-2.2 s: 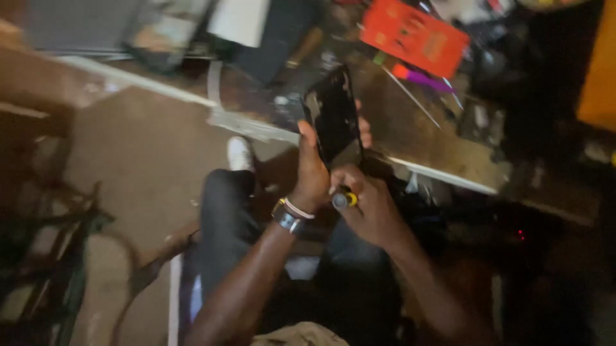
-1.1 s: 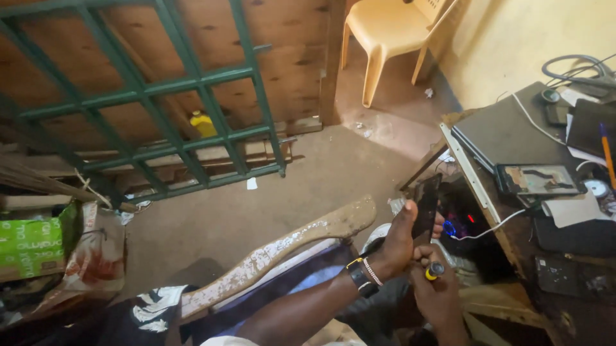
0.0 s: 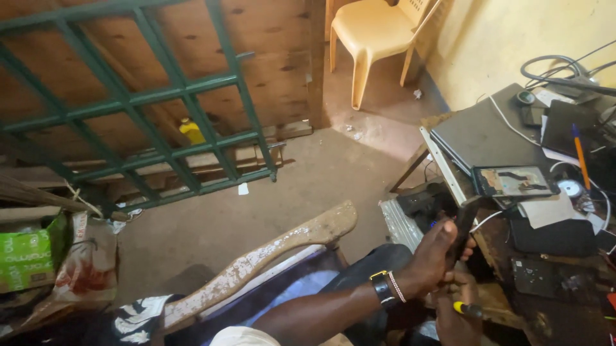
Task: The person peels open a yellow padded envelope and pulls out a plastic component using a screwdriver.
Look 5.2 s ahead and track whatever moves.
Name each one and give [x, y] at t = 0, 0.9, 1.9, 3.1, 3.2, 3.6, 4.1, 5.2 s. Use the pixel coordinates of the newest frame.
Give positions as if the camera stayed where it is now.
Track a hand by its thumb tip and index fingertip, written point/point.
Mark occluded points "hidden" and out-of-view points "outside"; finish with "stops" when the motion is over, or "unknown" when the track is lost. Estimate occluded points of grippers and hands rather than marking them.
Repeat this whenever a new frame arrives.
disassembled black smartphone: [462, 231] [472, 209] [438, 200] [486, 214] [492, 223] [514, 257] [501, 250] [463, 235]
yellow and black screwdriver: [465, 309] [474, 292] [451, 273] [482, 306] [484, 306] [500, 328] outside [431, 339]
left hand: [450, 223]/[462, 235] [460, 209]/[469, 230] [425, 197]/[438, 208] [485, 226]/[489, 218] [491, 237]/[493, 222] [508, 272]/[516, 254] [471, 211]/[545, 247] [446, 202]/[486, 240]
right hand: [441, 292]/[444, 279] [446, 274]/[454, 271] [423, 264]/[423, 261] [467, 283]/[466, 275] [469, 290]/[472, 283] [475, 299]/[474, 302] [491, 344]/outside [426, 298]/[428, 301]

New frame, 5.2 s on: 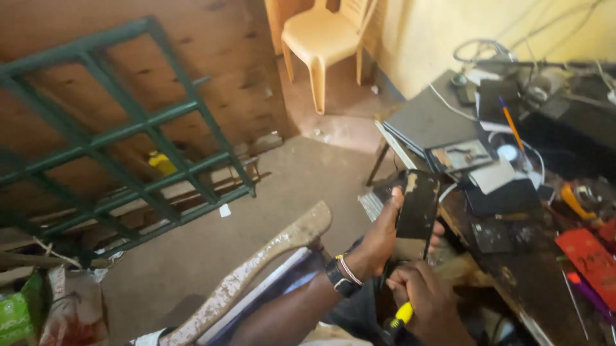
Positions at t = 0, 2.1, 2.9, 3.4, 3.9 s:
disassembled black smartphone: [416, 216] [494, 239] [529, 205] [541, 222] [511, 201]
yellow and black screwdriver: [402, 315] hidden [559, 290] stops
left hand: [395, 189]/[436, 217] [515, 210]/[498, 227] [543, 178]/[526, 201] [550, 213]/[554, 212] [503, 226]/[507, 190]

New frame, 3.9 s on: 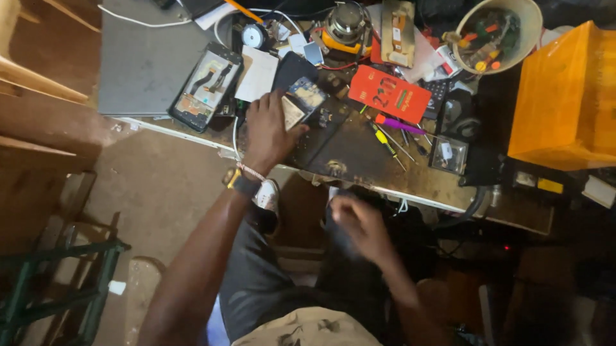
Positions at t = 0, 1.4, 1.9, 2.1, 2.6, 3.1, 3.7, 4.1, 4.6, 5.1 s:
disassembled black smartphone: [296, 104] [290, 117] stops
yellow padded package: [566, 98] [566, 98] [566, 98] [566, 98] [550, 99] [511, 107] [224, 254] [239, 282] [256, 268] [260, 274]
left hand: [309, 133]/[284, 94] [252, 248]/[230, 227] [273, 229]/[257, 208] [293, 264]/[281, 248] [317, 256]/[322, 230] [262, 288]/[278, 260] [97, 319]/[129, 308] [79, 336]/[105, 334] [184, 259]/[201, 256] [202, 249]/[219, 246]
right hand: [339, 215]/[335, 208] [358, 242]/[368, 241] [328, 239]/[355, 210] [324, 266]/[332, 238] [535, 121]/outside [498, 216]/[600, 176] outside/[185, 303] outside/[160, 327] outside/[172, 345] outside

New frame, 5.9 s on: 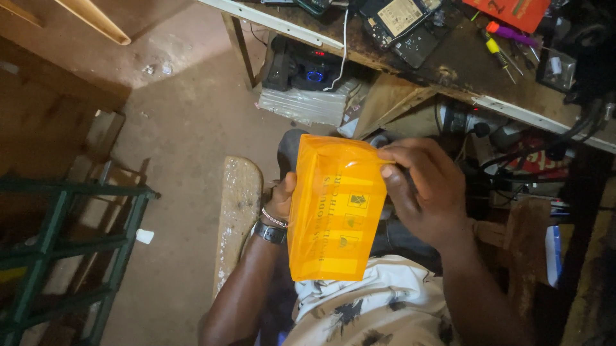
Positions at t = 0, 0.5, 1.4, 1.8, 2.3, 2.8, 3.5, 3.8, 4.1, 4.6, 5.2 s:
yellow padded package: [335, 207] [335, 201] [317, 148] [349, 139] [356, 139] [334, 155] [310, 162] [311, 188] [325, 199] [329, 207] [332, 207]
left hand: [290, 174]/[324, 170] [296, 170]/[329, 166] [262, 151]/[297, 124] [283, 144]/[294, 116] [287, 152]/[300, 117] [282, 158]/[306, 123] [253, 161]/[295, 130] [252, 158]/[290, 132] [257, 159]/[294, 136] [268, 160]/[291, 148] [277, 155]/[302, 146]
right hand: [387, 166]/[382, 151] [377, 153]/[381, 139] [339, 198]/[350, 140] [409, 158]/[374, 141] [417, 154]/[379, 138] [379, 194]/[372, 147] [333, 239]/[350, 173] [358, 194]/[374, 151] [365, 182]/[364, 163] [375, 177]/[372, 170] [376, 165]/[372, 157]

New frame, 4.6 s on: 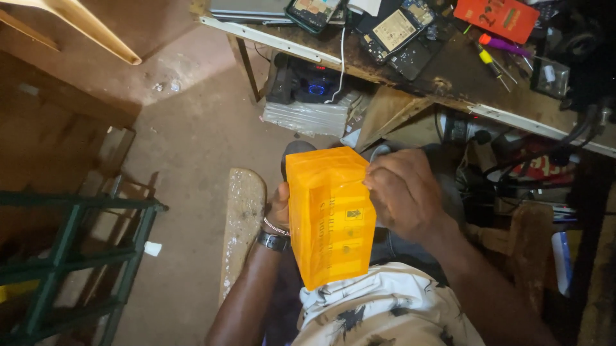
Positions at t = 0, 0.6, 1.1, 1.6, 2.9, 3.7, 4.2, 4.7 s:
yellow padded package: [330, 215] [333, 215] [331, 216] [329, 212] [317, 211] [324, 216] stops
left hand: [270, 170]/[292, 158] [278, 165]/[302, 156] [282, 171]/[315, 162] [291, 167]/[325, 168] [286, 178]/[314, 175] [283, 170]/[319, 171] [282, 173]/[323, 172] [282, 175]/[329, 174]
right hand: [367, 182]/[365, 177] [369, 171]/[364, 164] [367, 164]/[364, 153] [348, 163]/[361, 154] [329, 166]/[331, 146] [349, 140]/[352, 152] [357, 175]/[358, 154] [372, 147]/[368, 151]

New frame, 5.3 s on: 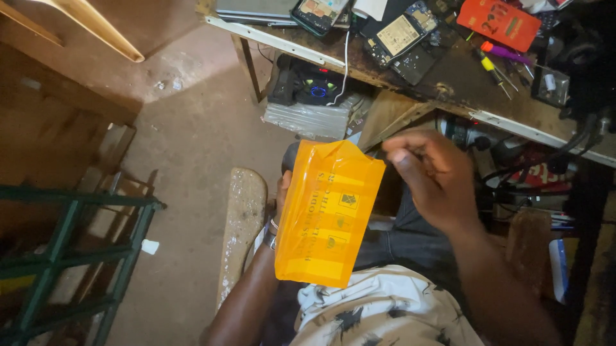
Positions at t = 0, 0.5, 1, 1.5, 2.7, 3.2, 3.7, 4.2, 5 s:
yellow padded package: [326, 212] [336, 209] [341, 188] [362, 197] [362, 181] [340, 186] [334, 204] [339, 198] [344, 181]
left hand: [290, 174]/[331, 174] [299, 185]/[332, 166] [319, 198]/[334, 154] [338, 188]/[331, 148] [347, 195]/[330, 138] [305, 177]/[325, 151] [293, 172]/[321, 160] [301, 167]/[327, 159] [324, 177]/[330, 149]
right hand: [398, 147]/[387, 142] [362, 178]/[355, 167] [371, 177]/[373, 168] [406, 148]/[393, 146] [401, 162]/[398, 152] [364, 184]/[369, 161] [336, 208]/[382, 153] [344, 205]/[367, 147] [360, 188]/[372, 144]

